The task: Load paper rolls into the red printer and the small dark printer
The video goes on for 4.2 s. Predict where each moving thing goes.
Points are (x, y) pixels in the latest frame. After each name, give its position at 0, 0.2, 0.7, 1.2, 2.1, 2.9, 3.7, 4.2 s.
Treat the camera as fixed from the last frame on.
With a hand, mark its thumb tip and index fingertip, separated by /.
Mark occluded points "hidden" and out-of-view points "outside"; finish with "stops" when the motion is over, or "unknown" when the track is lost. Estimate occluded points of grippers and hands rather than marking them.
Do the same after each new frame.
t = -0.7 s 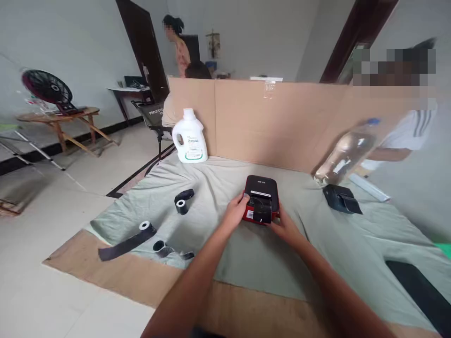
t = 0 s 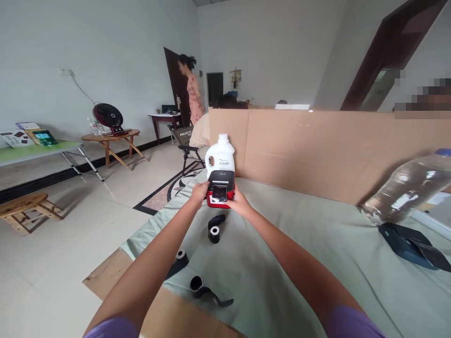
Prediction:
small dark printer: (409, 246) (409, 246) (409, 246) (409, 246) (409, 246) (407, 243) (307, 241) (305, 248)
black paper roll with short tail: (214, 233) (214, 233) (214, 233) (213, 231) (191, 253) stops
left hand: (210, 182)/(212, 186) (213, 184)/(214, 188) (213, 183)/(214, 188) (220, 234)/(216, 226) (194, 257)/(197, 245) outside/(385, 333) outside/(377, 334) outside
right hand: (222, 200)/(225, 182) (222, 200)/(225, 187) (229, 203)/(233, 189) (382, 288)/(377, 271) (394, 299)/(396, 283) (414, 246)/(440, 244) (300, 247)/(319, 226) (296, 242)/(318, 226)

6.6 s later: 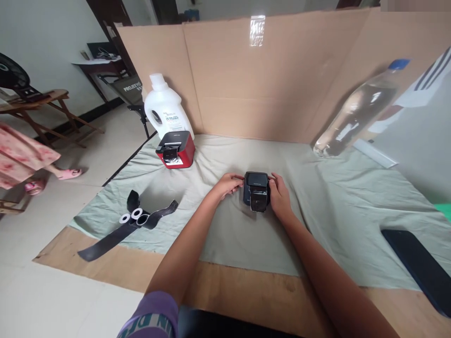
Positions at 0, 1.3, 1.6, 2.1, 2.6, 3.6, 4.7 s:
black paper roll with protruding white core: hidden hidden hidden (258, 193) (258, 193) (210, 160) (137, 202)
left hand: (243, 184)/(244, 180) (241, 184)/(248, 179) (240, 183)/(247, 177) (242, 182)/(246, 174) stops
right hand: (271, 179)/(270, 173) (271, 180)/(270, 173) (272, 180)/(269, 173) (269, 181)/(265, 172) (270, 183)/(263, 173) (205, 159)/(208, 151) (123, 209)/(117, 212)

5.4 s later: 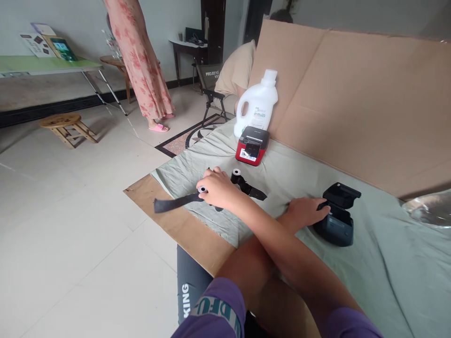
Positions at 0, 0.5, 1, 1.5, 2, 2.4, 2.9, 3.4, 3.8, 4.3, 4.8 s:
small dark printer: (337, 216) (338, 219) (339, 221) (347, 225) (343, 221) (342, 219) (340, 218) (347, 226) (345, 228) (339, 225) (335, 226)
black paper roll with long tail: (202, 192) (267, 189) (344, 207) (341, 207) (341, 213) (334, 213) (340, 221) (351, 228) hidden hidden hidden
right hand: (202, 193)/(201, 195) (281, 178)/(273, 182) (347, 209)/(340, 206) (351, 214)/(345, 205) (346, 213)/(336, 206) (340, 215)/(332, 206) (348, 205)/(345, 200) (360, 210)/(355, 207) (350, 222)/(347, 212) (347, 222)/(343, 206) (344, 222)/(338, 208)

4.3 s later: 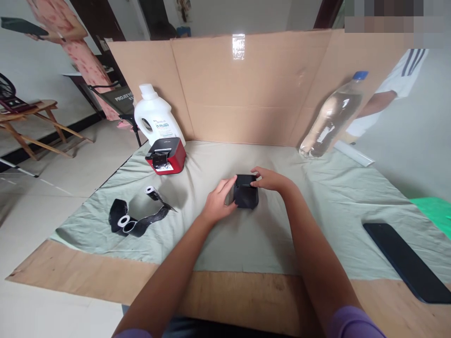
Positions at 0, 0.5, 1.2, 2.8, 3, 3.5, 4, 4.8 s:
red and black printer: (166, 156) (166, 156) (166, 156) (166, 156) (166, 156) (165, 157) (175, 158) (239, 177)
small dark printer: (245, 191) (245, 192) (253, 189) (318, 171) stops
left hand: (237, 199)/(236, 176) (237, 199)/(238, 177) (252, 202)/(240, 170) (292, 195)/(289, 179) (240, 212)/(241, 195) (149, 151)/(150, 152) (157, 155)/(161, 149) (223, 181)/(222, 167)
right hand: (251, 185)/(250, 173) (250, 187)/(249, 176) (263, 199)/(260, 176) (349, 180)/(352, 168) (333, 173)/(331, 163) (174, 169)/(179, 152) unknown

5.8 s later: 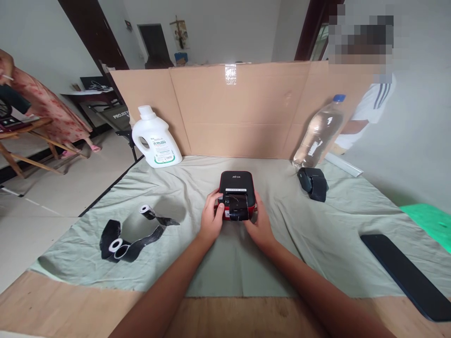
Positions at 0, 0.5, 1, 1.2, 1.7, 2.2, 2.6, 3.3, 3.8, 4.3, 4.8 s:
black paper roll with protruding white core: (147, 211) (147, 211) (147, 211) (147, 211) (147, 211) (147, 211) (147, 211) (147, 211) (147, 211) (146, 212) (184, 181)
black paper roll with creased tail: hidden hidden hidden (236, 206) (236, 206) (236, 206) (232, 191) (161, 187) (161, 197) (165, 195) (165, 195)
left hand: (221, 202)/(224, 195) (221, 199)/(223, 198) (221, 199)/(222, 198) (221, 199)/(222, 200) (228, 208)/(233, 200) (231, 213)/(238, 204) (222, 207)/(222, 192) (210, 193)/(214, 187) (211, 192)/(212, 186) (209, 194)/(212, 187) (210, 194)/(215, 189)
right hand: (243, 213)/(254, 191) (245, 212)/(252, 190) (245, 213)/(253, 190) (244, 213)/(254, 188) (251, 210)/(254, 188) (244, 184)/(238, 185) (239, 191)/(238, 190) (169, 185)/(177, 177) (164, 200)/(164, 192) (144, 214)/(140, 214) (186, 185)/(193, 178)

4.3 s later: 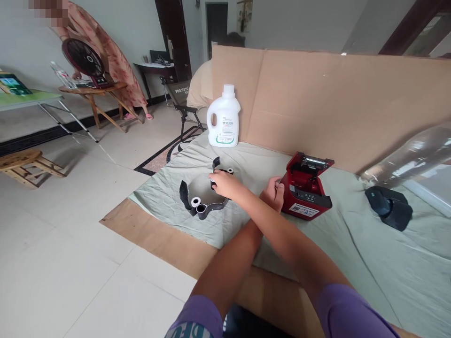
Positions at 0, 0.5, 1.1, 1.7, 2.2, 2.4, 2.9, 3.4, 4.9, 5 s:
black paper roll with protruding white core: (214, 183) (269, 166) (313, 162) (300, 172) (312, 176) (311, 182) (306, 187) (314, 191) hidden hidden
left hand: (279, 185)/(281, 179) (280, 185)/(282, 182) (313, 173)/(306, 149) (308, 179)/(300, 160) (317, 188)/(318, 175) (311, 188)/(311, 190) (309, 192)/(312, 195) (314, 197)/(317, 199) (300, 206)/(309, 201) (299, 204)/(303, 189)
right hand: (214, 185)/(210, 183) (278, 170)/(282, 165) (325, 168)/(327, 166) (312, 173)/(314, 171) (319, 178)/(314, 174) (315, 185)/(308, 183) (308, 188)/(298, 183) (317, 178)/(319, 182) (327, 192)/(321, 178) (326, 192)/(322, 178)

